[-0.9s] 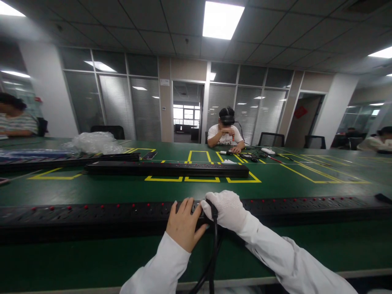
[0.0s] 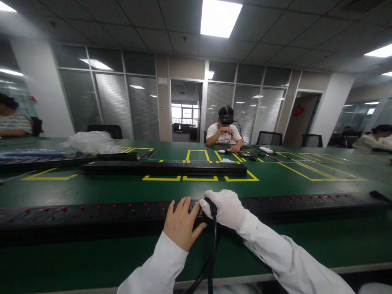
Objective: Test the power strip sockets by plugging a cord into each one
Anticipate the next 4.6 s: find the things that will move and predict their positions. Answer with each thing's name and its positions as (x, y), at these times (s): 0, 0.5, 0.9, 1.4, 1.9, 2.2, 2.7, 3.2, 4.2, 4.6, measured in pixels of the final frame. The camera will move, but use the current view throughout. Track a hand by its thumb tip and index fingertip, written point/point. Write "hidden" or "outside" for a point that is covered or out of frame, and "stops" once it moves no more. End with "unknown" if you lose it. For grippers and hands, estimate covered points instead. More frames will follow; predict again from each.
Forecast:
black power cord with plug: (213, 209) (213, 208) (216, 202) (215, 205) (228, 192) (234, 192) (229, 201) (226, 203) (223, 210) (223, 210)
left hand: (201, 220)/(200, 202) (202, 220)/(200, 202) (202, 220)/(201, 200) (202, 220)/(201, 201) (202, 220)/(201, 200) (203, 220)/(201, 200) (203, 220)/(202, 199) (202, 220)/(201, 200) (223, 219)/(213, 198) (219, 218)/(213, 199)
right hand: (205, 200)/(210, 199) (204, 200)/(208, 197) (206, 195)/(208, 196) (206, 198)/(209, 196) (219, 183)/(217, 193) (222, 185)/(222, 190) (218, 194)/(219, 194) (218, 196)/(222, 198) (216, 202)/(219, 200) (215, 201)/(218, 200)

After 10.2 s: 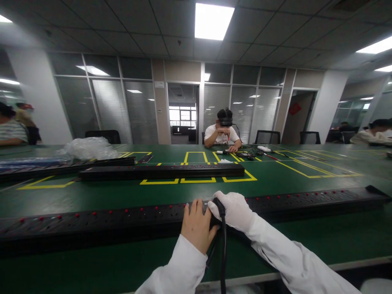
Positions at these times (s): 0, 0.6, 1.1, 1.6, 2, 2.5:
black power cord with plug: (221, 210) (221, 210) (223, 205) (221, 211) (224, 206) (230, 202)
right hand: (212, 203)/(216, 199) (212, 204)/(216, 199) (213, 199)/(217, 198) (212, 204)/(217, 199) (213, 201)/(216, 197) (217, 196)/(218, 197)

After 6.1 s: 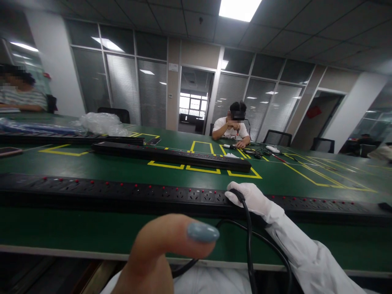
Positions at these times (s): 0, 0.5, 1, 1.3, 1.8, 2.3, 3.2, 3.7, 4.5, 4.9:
black power cord with plug: (240, 198) (240, 197) (225, 197) (217, 196) stops
long black power strip with red indicators: (181, 201) (181, 201) (173, 200) (168, 199) (165, 200) stops

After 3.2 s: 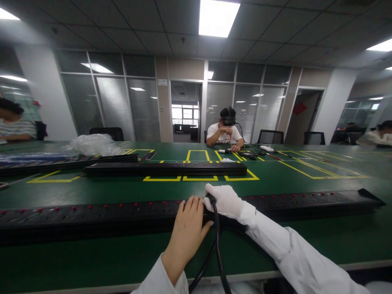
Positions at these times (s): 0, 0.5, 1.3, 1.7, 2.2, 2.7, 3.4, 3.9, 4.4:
black power cord with plug: (213, 201) (213, 206) (213, 205) (212, 204) (216, 197) (219, 194) (231, 193) (225, 196) (220, 193)
right hand: (206, 199)/(208, 195) (207, 203)/(207, 197) (203, 202)/(207, 194) (203, 203)/(207, 194) (206, 196)/(209, 195) (208, 194)/(209, 197) (220, 192)/(222, 193) (218, 197)/(217, 194) (214, 194)/(213, 193)

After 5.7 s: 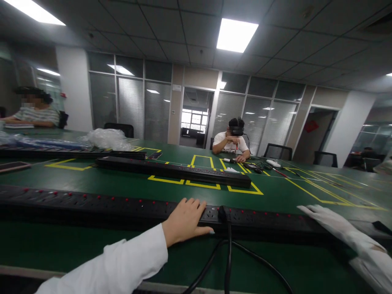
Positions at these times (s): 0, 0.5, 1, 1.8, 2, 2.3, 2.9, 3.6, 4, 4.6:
black power cord with plug: (223, 215) (223, 215) (223, 215) (198, 212) (199, 211) (199, 212) (198, 212) (197, 212) (199, 206) (198, 210)
long black power strip with red indicators: (168, 215) (163, 215) (147, 209) stops
left hand: (213, 229)/(208, 203) (209, 226)/(201, 204) (184, 219)/(184, 198) (196, 224)/(192, 206) (197, 226)/(194, 202) (197, 222)/(194, 200) (195, 222)/(194, 199) (195, 222)/(194, 200) (198, 222)/(194, 199) (194, 222)/(195, 199)

